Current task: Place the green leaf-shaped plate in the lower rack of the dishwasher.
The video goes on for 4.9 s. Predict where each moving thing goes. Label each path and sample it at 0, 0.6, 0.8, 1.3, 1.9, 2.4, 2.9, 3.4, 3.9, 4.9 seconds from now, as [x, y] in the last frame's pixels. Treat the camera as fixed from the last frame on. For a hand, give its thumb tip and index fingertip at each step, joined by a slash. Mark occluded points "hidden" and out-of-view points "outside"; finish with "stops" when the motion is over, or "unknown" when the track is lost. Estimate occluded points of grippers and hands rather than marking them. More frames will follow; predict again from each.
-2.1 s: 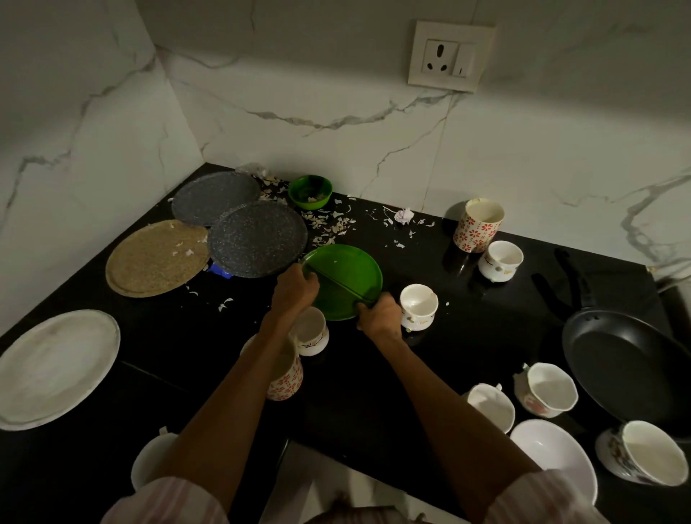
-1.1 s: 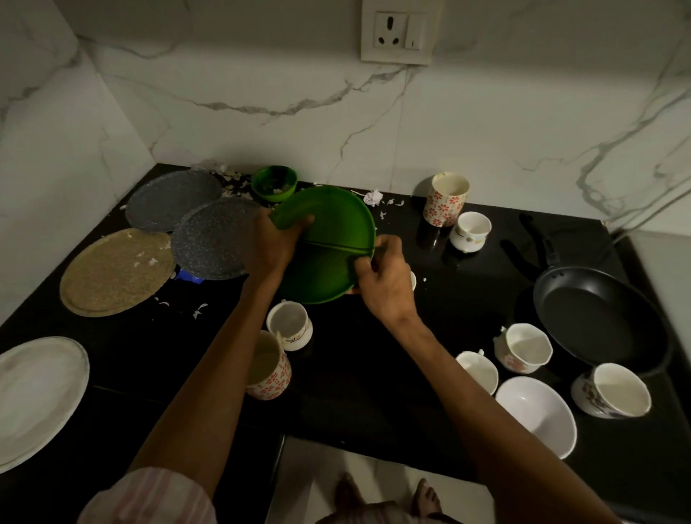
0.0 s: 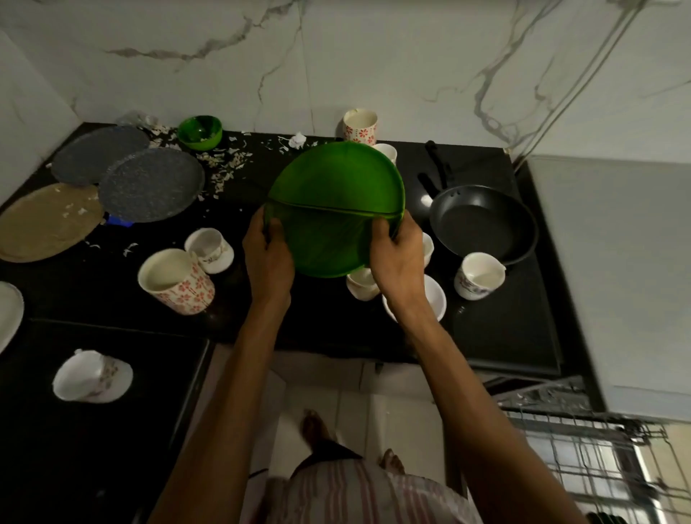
green leaf-patterned plate: [335, 210] [453, 351] [483, 423] outside outside outside outside outside outside outside
left hand: [273, 223]/[270, 204] [351, 317]/[357, 286] [374, 363]/[389, 336] [446, 457]/[459, 415] outside outside outside outside outside outside
right hand: [383, 223]/[379, 233] [492, 352]/[485, 371] [519, 418]/[505, 435] outside outside outside outside outside outside outside

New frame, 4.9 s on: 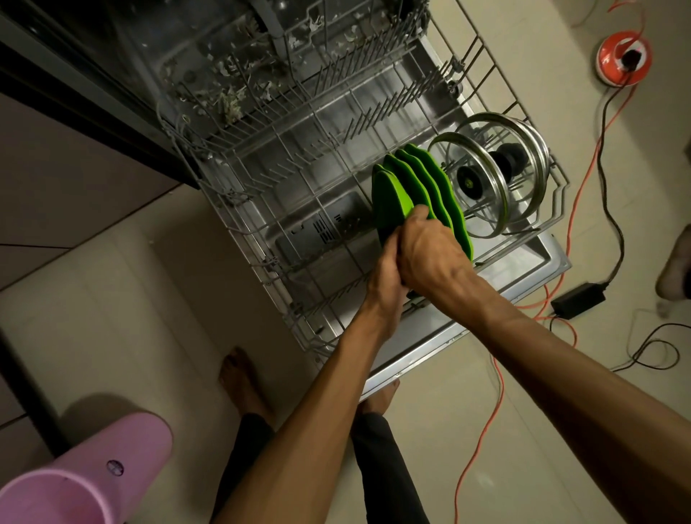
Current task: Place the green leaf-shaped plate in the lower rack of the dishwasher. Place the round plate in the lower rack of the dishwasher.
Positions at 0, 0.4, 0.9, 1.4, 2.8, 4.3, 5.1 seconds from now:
green leaf-patterned plate: [393, 205] [383, 214] [380, 216] [381, 216] [261, 329] hidden hidden
left hand: [400, 231]/[421, 223] [395, 230]/[416, 223] [391, 233]/[407, 226] [392, 239]/[412, 238] outside unknown
right hand: [404, 232]/[409, 229] [399, 234]/[403, 224] [399, 234]/[400, 230] [389, 245]/[406, 223] unknown

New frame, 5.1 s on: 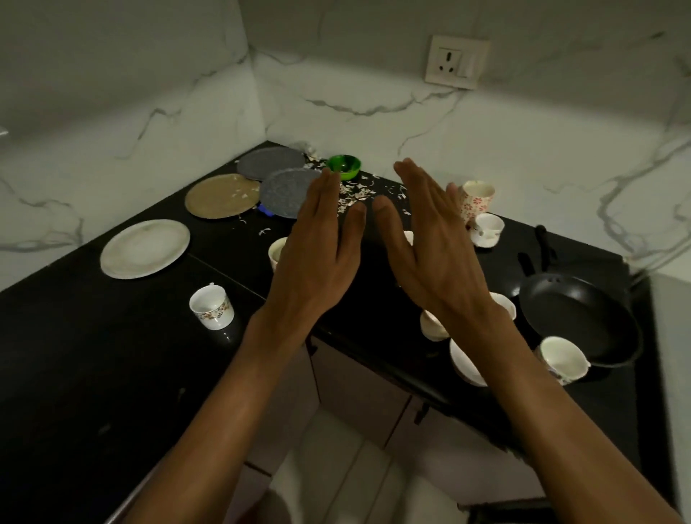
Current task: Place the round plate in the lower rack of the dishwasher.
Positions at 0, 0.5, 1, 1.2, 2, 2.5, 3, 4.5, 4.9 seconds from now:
grey speckled plate: [289, 192] [289, 192] [289, 192] [289, 192] [296, 191] [296, 191] [243, 177] [215, 226] [202, 230]
grey speckled plate: [270, 162] [270, 162] [270, 162] [270, 162] [270, 162] [270, 162] [270, 162] [219, 212] [188, 228]
left hand: [358, 206]/[331, 169] [296, 172]/[278, 148] [269, 176]/[261, 166] [272, 181]/[264, 177] [265, 187]/[266, 193] [271, 181]/[268, 179] [211, 174]/[205, 171] [155, 195]/[166, 193] [145, 207]/[140, 207]
right hand: [381, 199]/[396, 164] [319, 163]/[334, 139] [287, 161]/[301, 154] [289, 175]/[300, 170] [325, 185]/[333, 182] [325, 186]/[332, 186] [301, 172]/[296, 180] [255, 174]/[251, 179] [246, 182]/[252, 192]

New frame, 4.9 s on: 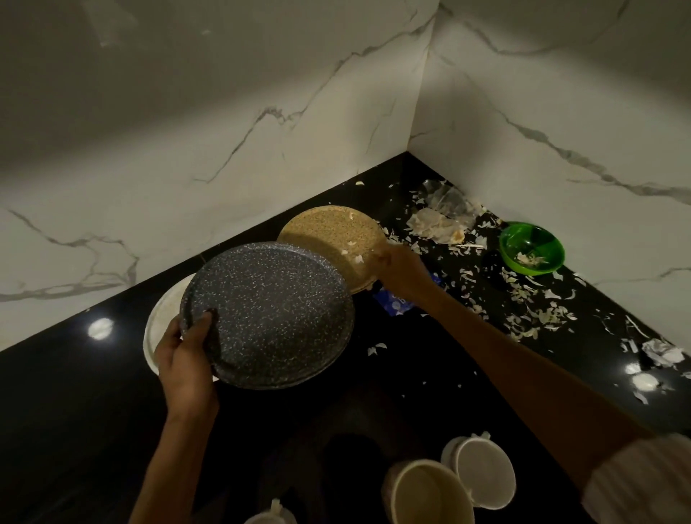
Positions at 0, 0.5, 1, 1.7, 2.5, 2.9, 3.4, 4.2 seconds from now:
grey speckled plate: [286, 349] [261, 337] hidden hidden [268, 513] hidden hidden hidden
grey speckled plate: [268, 313] [262, 317] [265, 312] [273, 312] [228, 430] hidden hidden hidden
tan speckled plate: [333, 242] [326, 239] [341, 207] [441, 206] hidden outside [57, 521] [36, 509]
white round plate: [165, 322] [165, 322] [165, 322] [165, 322] [165, 322] [165, 322] [165, 322] [247, 281]
left hand: [207, 311]/[201, 301] [197, 314]/[189, 303] [200, 312]/[195, 301] [203, 312]/[204, 303] [189, 398]/[216, 376] [138, 428]/[169, 396] [47, 455]/[74, 433] [44, 449]/[75, 425]
right hand: [371, 257]/[375, 271] [381, 237]/[390, 235] [389, 180]/[388, 181] [510, 200]/[492, 191] [407, 325]/[392, 313] [342, 359]/[334, 327] [267, 328]/[268, 337] [320, 248]/[327, 228]

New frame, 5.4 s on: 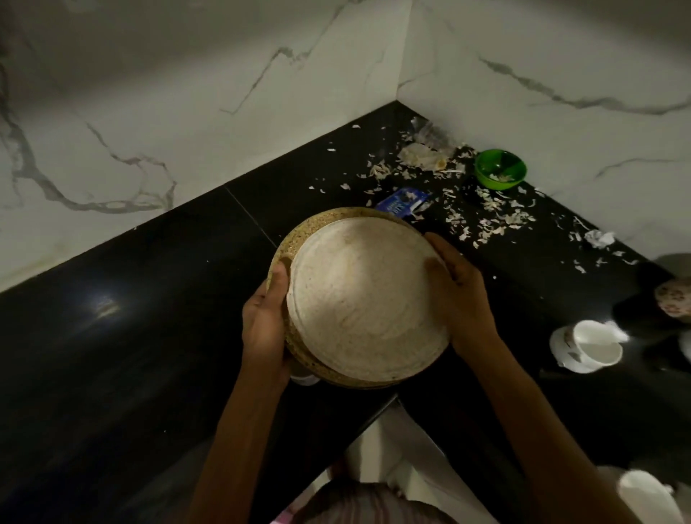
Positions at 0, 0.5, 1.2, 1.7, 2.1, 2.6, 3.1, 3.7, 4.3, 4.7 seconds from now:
tan speckled plate: [343, 297] [469, 391] outside outside outside outside outside hidden hidden hidden
white round plate: [369, 298] [621, 483] outside hidden hidden hidden hidden hidden hidden hidden
left hand: [282, 264]/[301, 266] [419, 357]/[396, 310] [461, 479]/[447, 412] outside/[418, 486] outside outside outside outside unknown
right hand: [432, 255]/[424, 228] [587, 364]/[584, 333] outside/[690, 481] outside outside outside unknown

